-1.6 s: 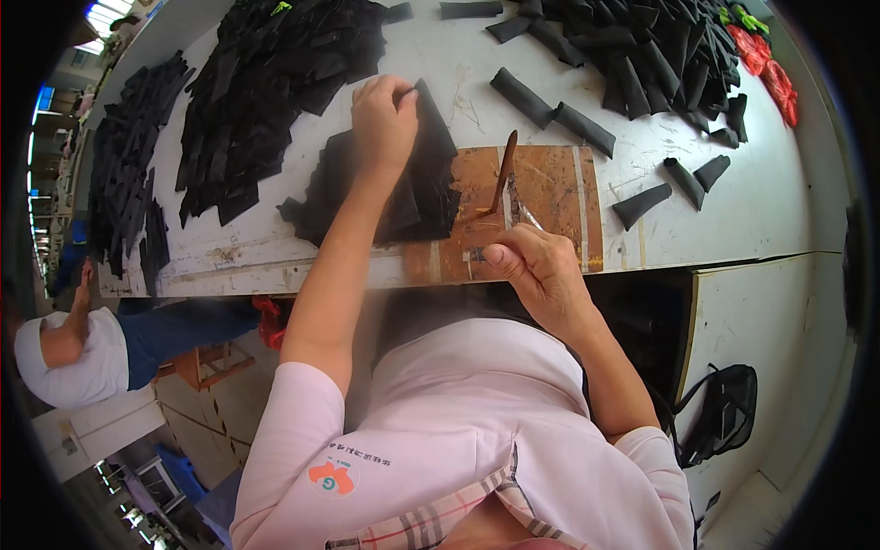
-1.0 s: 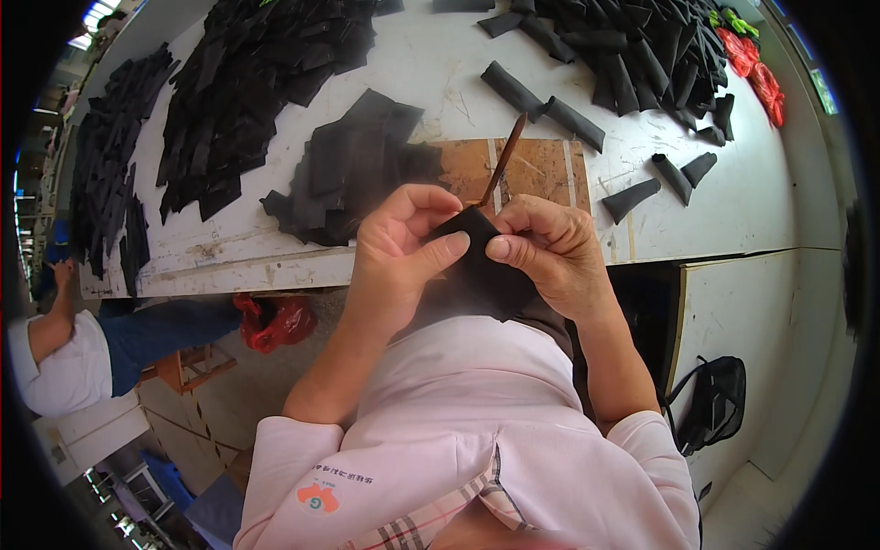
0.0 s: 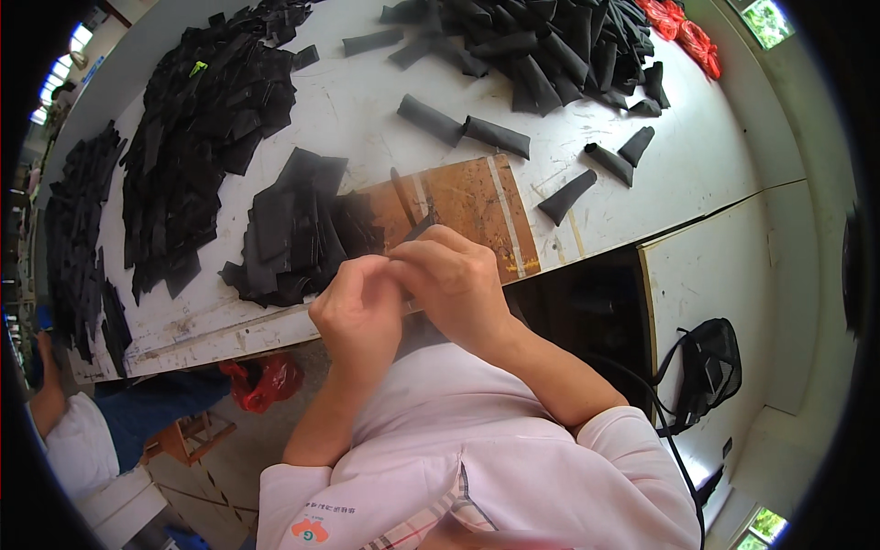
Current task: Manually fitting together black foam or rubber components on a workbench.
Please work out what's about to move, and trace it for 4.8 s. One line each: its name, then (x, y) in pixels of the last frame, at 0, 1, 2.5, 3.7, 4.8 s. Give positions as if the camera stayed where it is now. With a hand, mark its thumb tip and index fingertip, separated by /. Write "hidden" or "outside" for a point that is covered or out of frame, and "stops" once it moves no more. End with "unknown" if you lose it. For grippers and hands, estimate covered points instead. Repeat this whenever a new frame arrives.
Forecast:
black fabric sleeve: (418, 231) (387, 299) (394, 205) (395, 197) (391, 205)
left hand: (382, 267)/(380, 261) (371, 305)/(370, 265) (378, 206)/(395, 172) (354, 212)/(357, 199) (326, 181)/(346, 181)
right hand: (392, 273)/(399, 256) (398, 268)/(401, 287) (411, 175)/(410, 210) (416, 225)/(421, 211) (412, 233)/(435, 223)

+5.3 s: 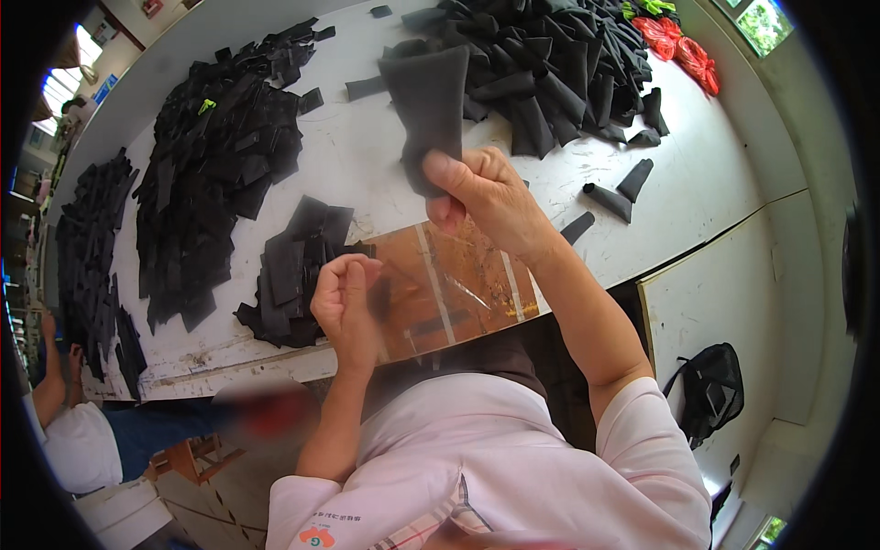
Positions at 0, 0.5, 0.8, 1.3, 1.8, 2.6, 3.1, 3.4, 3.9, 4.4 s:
black fabric sleeve: (428, 110) (450, 152) stops
black fabric sleeve: (502, 87) (525, 83) (490, 73) (496, 117) (427, 210) (384, 242) (392, 266) (389, 273) (396, 277) (531, 83)
left hand: (354, 267)/(365, 264) (387, 298)/(391, 297) (388, 299)/(392, 297) (379, 286)/(387, 285) (329, 284)/(334, 263) (365, 229)/(364, 221) (394, 247)/(399, 226) (381, 248)/(392, 240) (394, 257)/(397, 247) (356, 235)/(333, 223)
right hand: (430, 170)/(436, 211) (493, 86)/(493, 85) (480, 112)/(485, 88) (543, 165)/(483, 146) (436, 283)/(419, 240) (439, 278)/(435, 237) (415, 280)/(431, 267) (413, 289)/(431, 271) (415, 288)/(431, 277) (532, 118)/(500, 138)

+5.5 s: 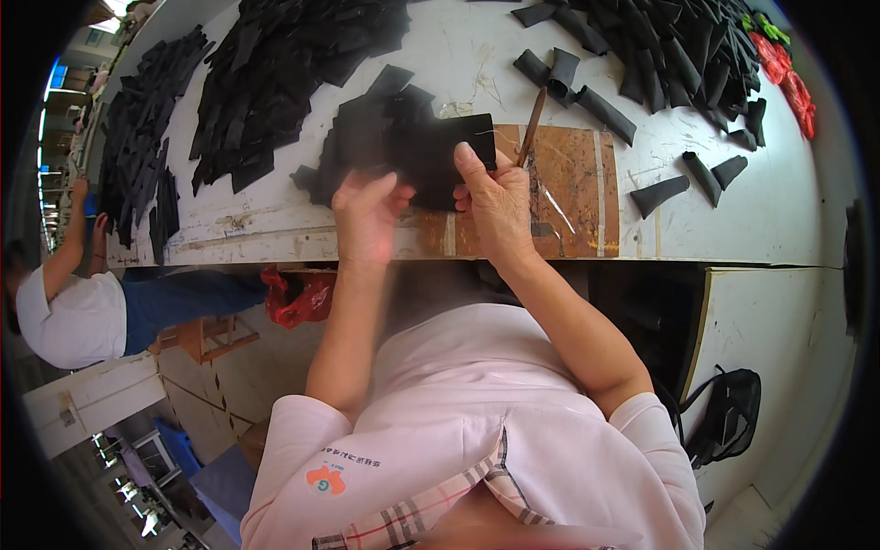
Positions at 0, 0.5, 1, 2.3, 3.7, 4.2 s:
black fabric sleeve: (440, 154) (436, 184) (488, 199) (485, 182) (516, 91) (509, 90)
left hand: (388, 171)/(381, 162) (402, 178)/(381, 164) (468, 214)/(466, 209) (471, 219)/(464, 195) (480, 76)/(506, 35) (476, 81)/(482, 79)
right hand: (459, 148)/(454, 169) (461, 183)/(471, 176) (507, 226)/(507, 209) (497, 215)/(496, 217) (562, 56)/(555, 103) (535, 80)/(537, 119)

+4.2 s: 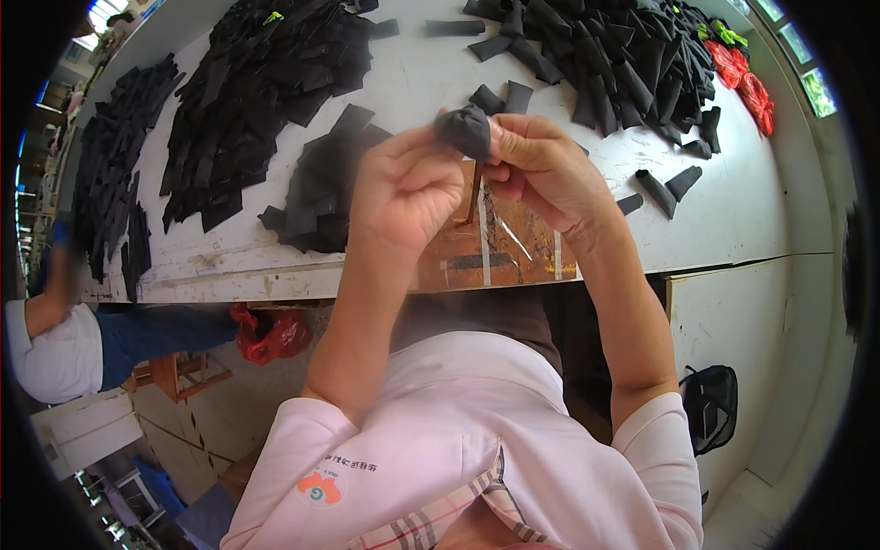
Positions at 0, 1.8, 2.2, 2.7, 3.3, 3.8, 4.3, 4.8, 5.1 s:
black fabric sleeve: (465, 132) (493, 168) (582, 81) hidden hidden hidden hidden hidden hidden
black fabric sleeve: hidden hidden hidden (339, 164) (410, 207) (423, 199) (428, 213) (420, 225) (420, 242)
left hand: (435, 124)/(440, 123) (479, 156)/(480, 143) (369, 146)/(356, 128) (336, 176)/(336, 167) (362, 243)/(361, 217) (379, 231)/(384, 216) (399, 240)/(399, 236) (406, 231)/(400, 219) (415, 253)/(417, 224)
right hand: (489, 122)/(491, 159) (478, 199)/(488, 196) (538, 126)/(513, 143) (485, 210)/(470, 239) (402, 208)/(395, 208) (415, 193)/(405, 204) (431, 240)/(451, 254) (435, 232)/(432, 225) (433, 234)/(431, 234)

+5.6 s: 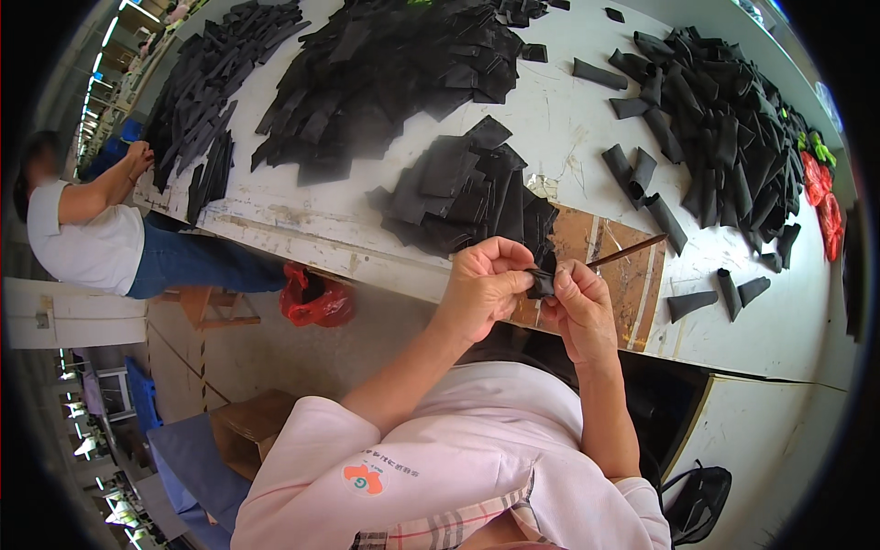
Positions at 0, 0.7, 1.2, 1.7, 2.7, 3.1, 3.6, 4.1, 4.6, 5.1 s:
black fabric sleeve: (540, 280) (578, 294) (624, 232) (632, 241) (608, 237) (569, 232) (776, 143) (753, 201) (722, 253) (722, 253)
black fabric sleeve: hidden hidden hidden hidden hidden hidden hidden (476, 159) (558, 229) (559, 245)
left hand: (525, 276)/(526, 258) (602, 277)/(606, 262) (599, 218)/(612, 211) (625, 247)/(626, 225) (653, 252)/(656, 229) (595, 209)/(609, 207) (471, 188)/(455, 167) (448, 183)/(441, 176) (498, 247)/(500, 219) (490, 247)/(506, 243)
right hand: (560, 272)/(554, 288) (627, 271)/(628, 282) (640, 230)/(624, 246) (637, 234)/(621, 242) (597, 269)/(596, 267) (582, 266)/(603, 275) (753, 175)/(701, 183) (545, 259)/(526, 283) (537, 230)/(536, 214) (538, 244)/(534, 240)

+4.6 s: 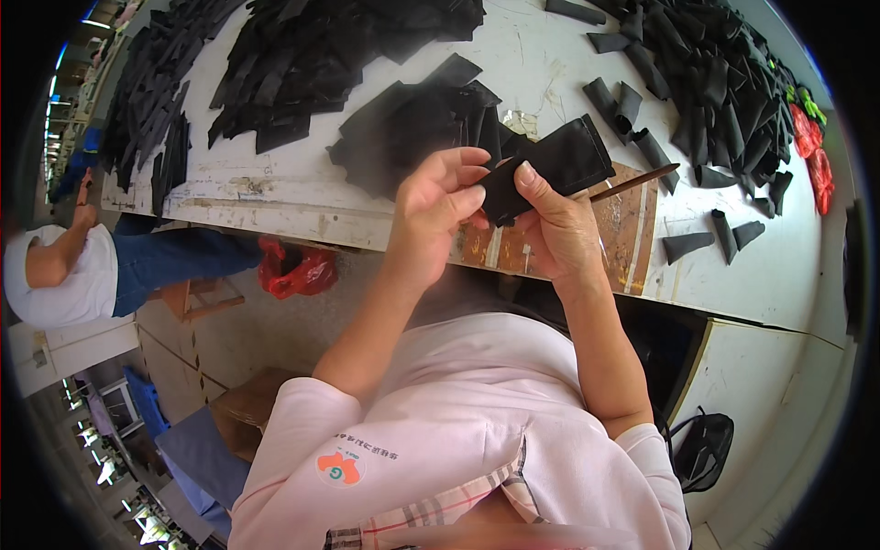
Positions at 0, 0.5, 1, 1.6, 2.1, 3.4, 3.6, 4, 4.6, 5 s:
black fabric sleeve: (546, 168) (548, 184) (533, 178) (515, 189) (537, 214) (623, 191) (624, 187) (609, 176) (642, 192) (607, 177)
left hand: (479, 191)/(479, 159) (471, 190)/(488, 185) (483, 195)/(483, 190) (509, 204)/(503, 189) (518, 219)/(527, 189) (628, 199)/(617, 158) (627, 178)/(629, 154) (603, 176)/(606, 162) (667, 196)/(662, 176) (608, 145)/(614, 155)
right hand: (523, 169)/(520, 152) (525, 185)/(519, 181) (513, 212)/(513, 211) (533, 207)/(534, 200) (552, 215)/(550, 234) (628, 169)/(611, 198) (621, 166)/(602, 191) (588, 218)/(614, 206) (598, 211)/(598, 212) (588, 209)/(599, 212)

